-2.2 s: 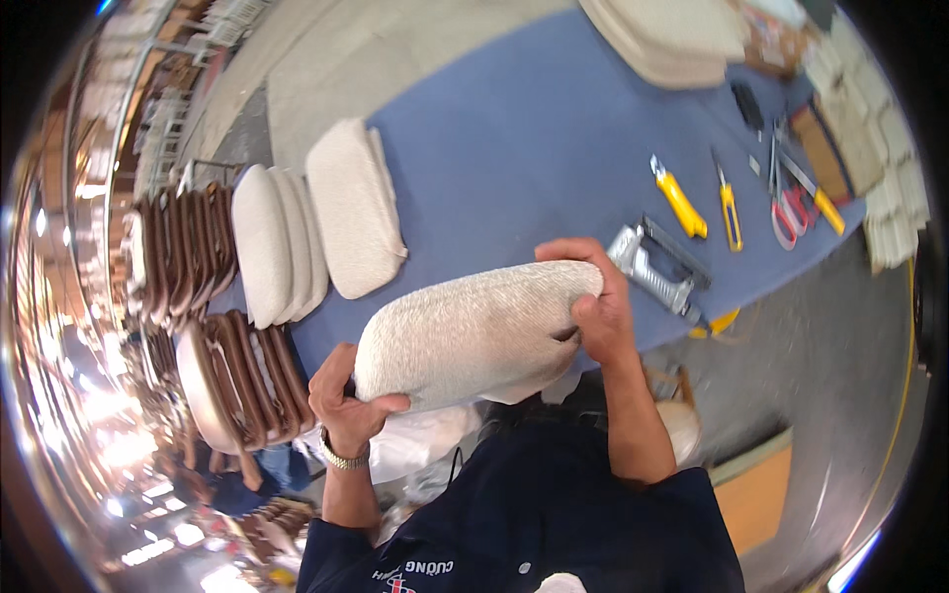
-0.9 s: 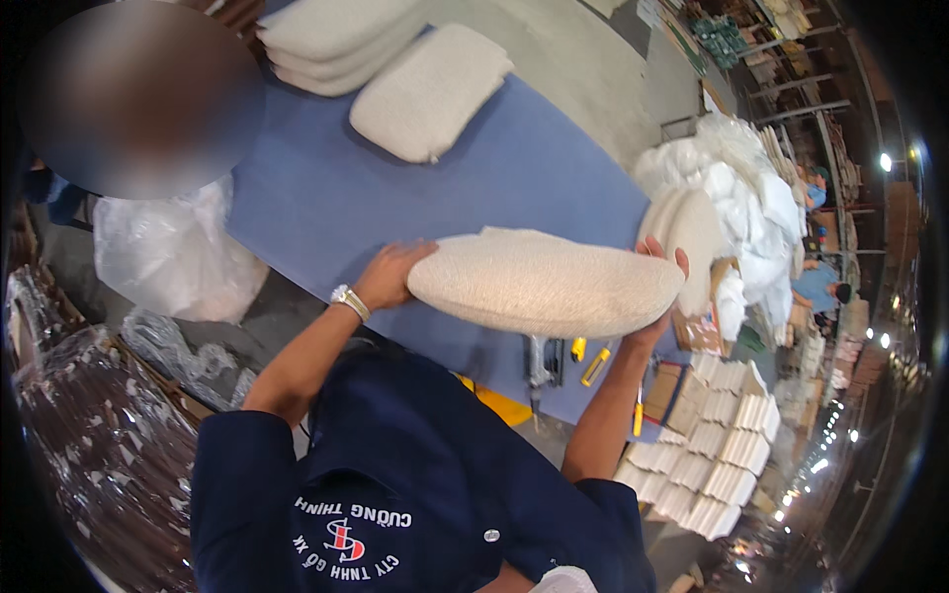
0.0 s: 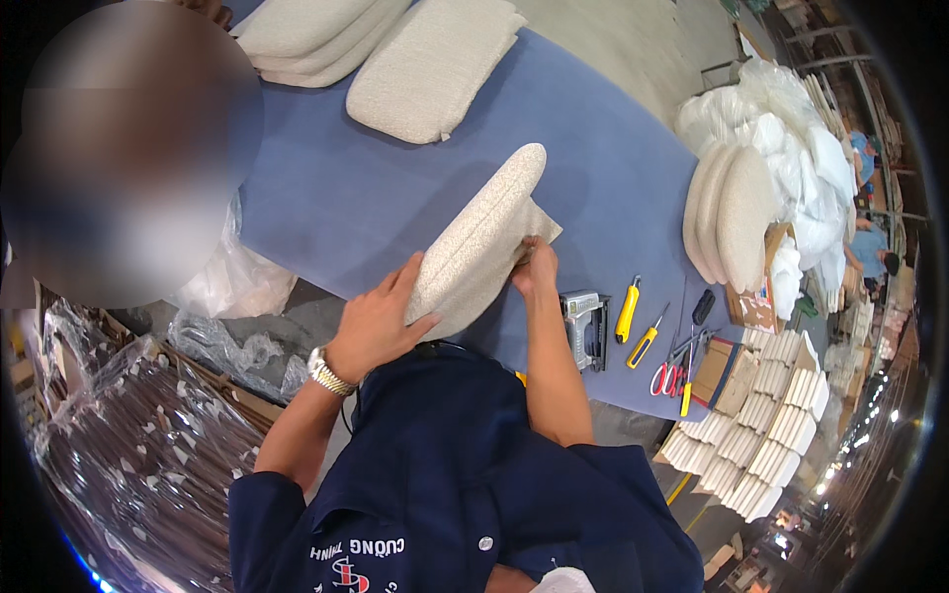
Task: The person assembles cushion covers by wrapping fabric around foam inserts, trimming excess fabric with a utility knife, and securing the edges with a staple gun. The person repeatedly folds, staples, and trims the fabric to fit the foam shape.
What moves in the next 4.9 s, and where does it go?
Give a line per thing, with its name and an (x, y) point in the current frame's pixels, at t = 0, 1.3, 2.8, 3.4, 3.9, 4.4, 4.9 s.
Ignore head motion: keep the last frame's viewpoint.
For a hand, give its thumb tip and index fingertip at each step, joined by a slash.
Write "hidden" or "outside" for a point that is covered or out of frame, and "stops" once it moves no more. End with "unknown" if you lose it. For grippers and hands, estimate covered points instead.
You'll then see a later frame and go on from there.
beige fabric-covered cushion: (477, 249) (444, 249) (473, 224) (400, 272) (442, 295) (455, 297) (456, 296)
left hand: (434, 319)/(415, 254) (377, 334)/(359, 289) (408, 297)/(397, 245) (383, 202)/(379, 191) (438, 306)/(474, 297) (440, 315)/(467, 300) (439, 324)/(469, 309)
right hand: (529, 229)/(519, 226) (526, 204)/(508, 211) (513, 239)/(502, 247) (469, 299)/(462, 293) (467, 338)/(463, 339) stops

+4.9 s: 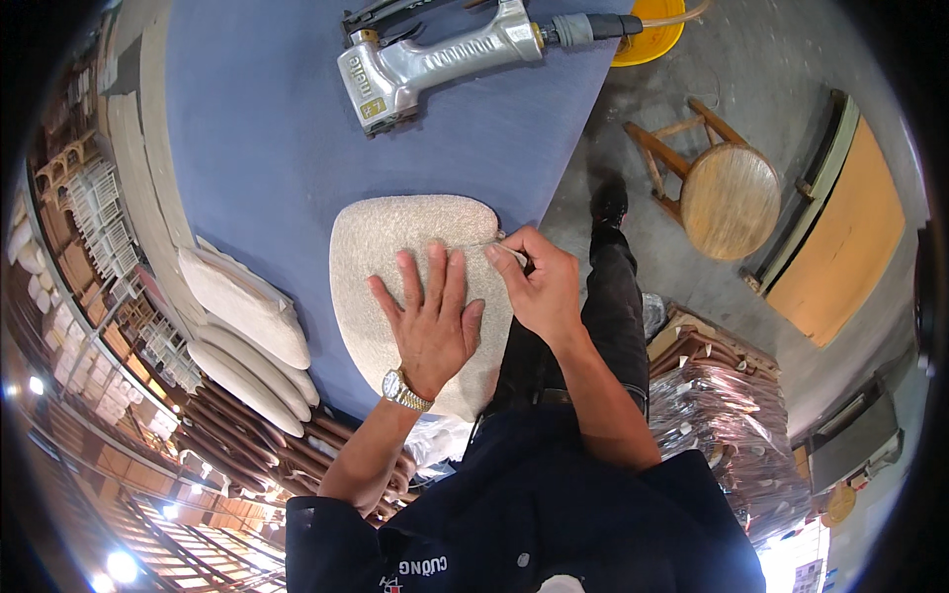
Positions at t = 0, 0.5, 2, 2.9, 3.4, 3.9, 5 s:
beige fabric-covered cushion: (420, 299) (418, 298) (420, 291) (412, 313) (377, 376) (333, 362) (329, 365)
left hand: (475, 301)/(453, 253) (472, 299)/(459, 249) (467, 283)/(465, 250) (337, 277)/(355, 277) (373, 325)/(348, 250) (324, 313)/(308, 242) (304, 316)/(318, 246)
right hand: (490, 252)/(503, 254) (482, 251)/(495, 253) (491, 257)/(499, 264) (474, 285)/(477, 291) (390, 313)/(403, 323) (336, 305)/(354, 314) (343, 335)/(326, 303)

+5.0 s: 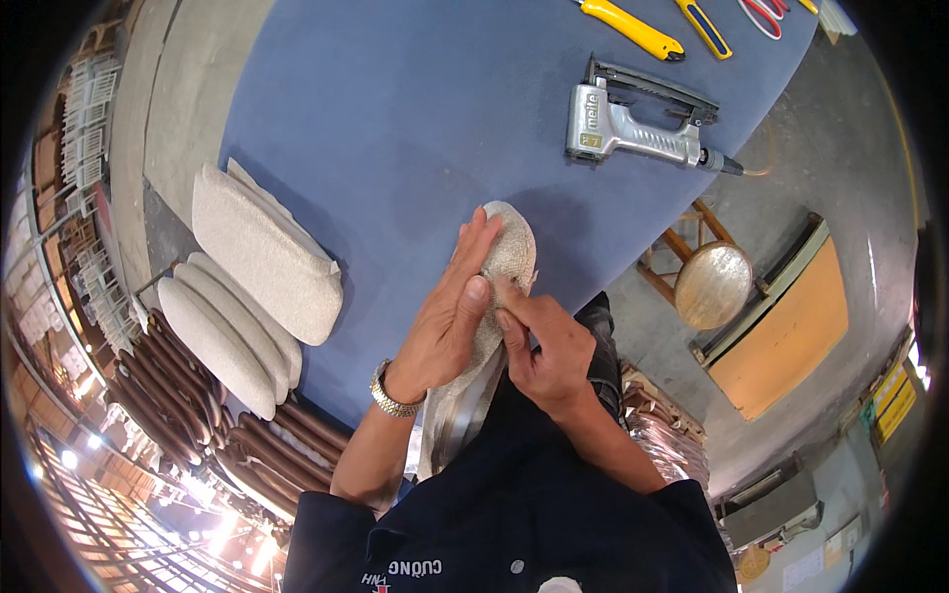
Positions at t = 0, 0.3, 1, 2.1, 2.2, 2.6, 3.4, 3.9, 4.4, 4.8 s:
left hand: (483, 282)/(492, 222) (480, 283)/(494, 224) (560, 234)/(561, 264) (531, 194)/(562, 262) (533, 194)/(564, 260) (538, 198)/(572, 264) (567, 211)/(577, 267) (489, 223)/(507, 185) (512, 309)/(481, 223) (511, 303)/(483, 220)
right hand: (497, 312)/(502, 277) (504, 314)/(510, 297) (506, 330)/(528, 319) (511, 341)/(530, 318) (502, 333)/(522, 316) (503, 325)/(517, 332) (543, 320)/(554, 334) (524, 298)/(538, 313) (510, 289)/(526, 303) (535, 292)/(537, 291)

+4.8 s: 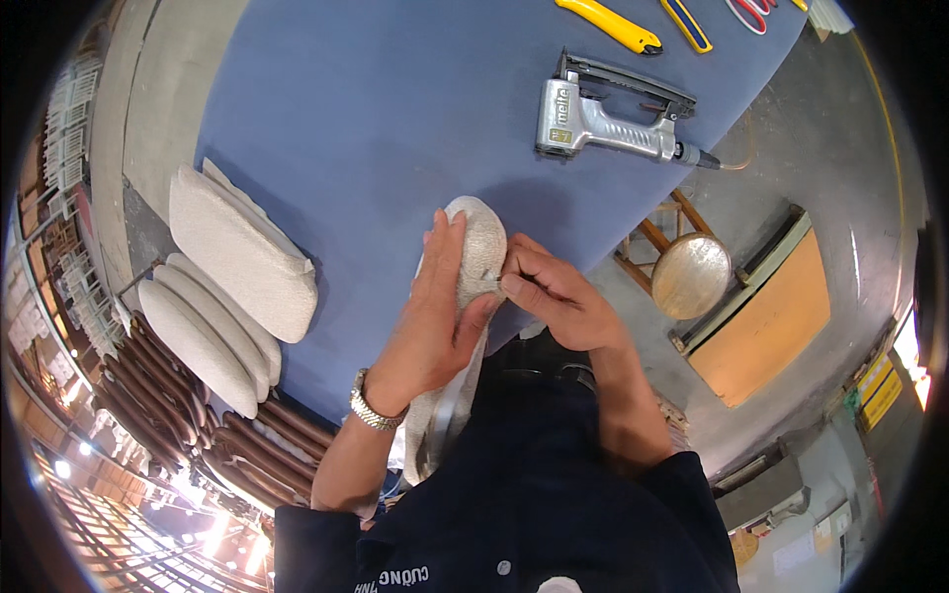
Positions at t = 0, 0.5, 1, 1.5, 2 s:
beige fabric-covered cushion: (452, 329) (454, 343) (454, 338) (451, 329) (445, 301)
silver pneumatic staple gun: (611, 117) (610, 109) (587, 355) (548, 368) (525, 352)
left hand: (481, 299)/(451, 218) (497, 290)/(464, 207) (503, 299)/(475, 215) (501, 306)/(478, 218) (496, 325)/(471, 218)
right hand: (503, 289)/(507, 288) (613, 149)/(599, 96) (575, 368)/(568, 285) (562, 387)/(548, 293) (552, 367)/(527, 285)

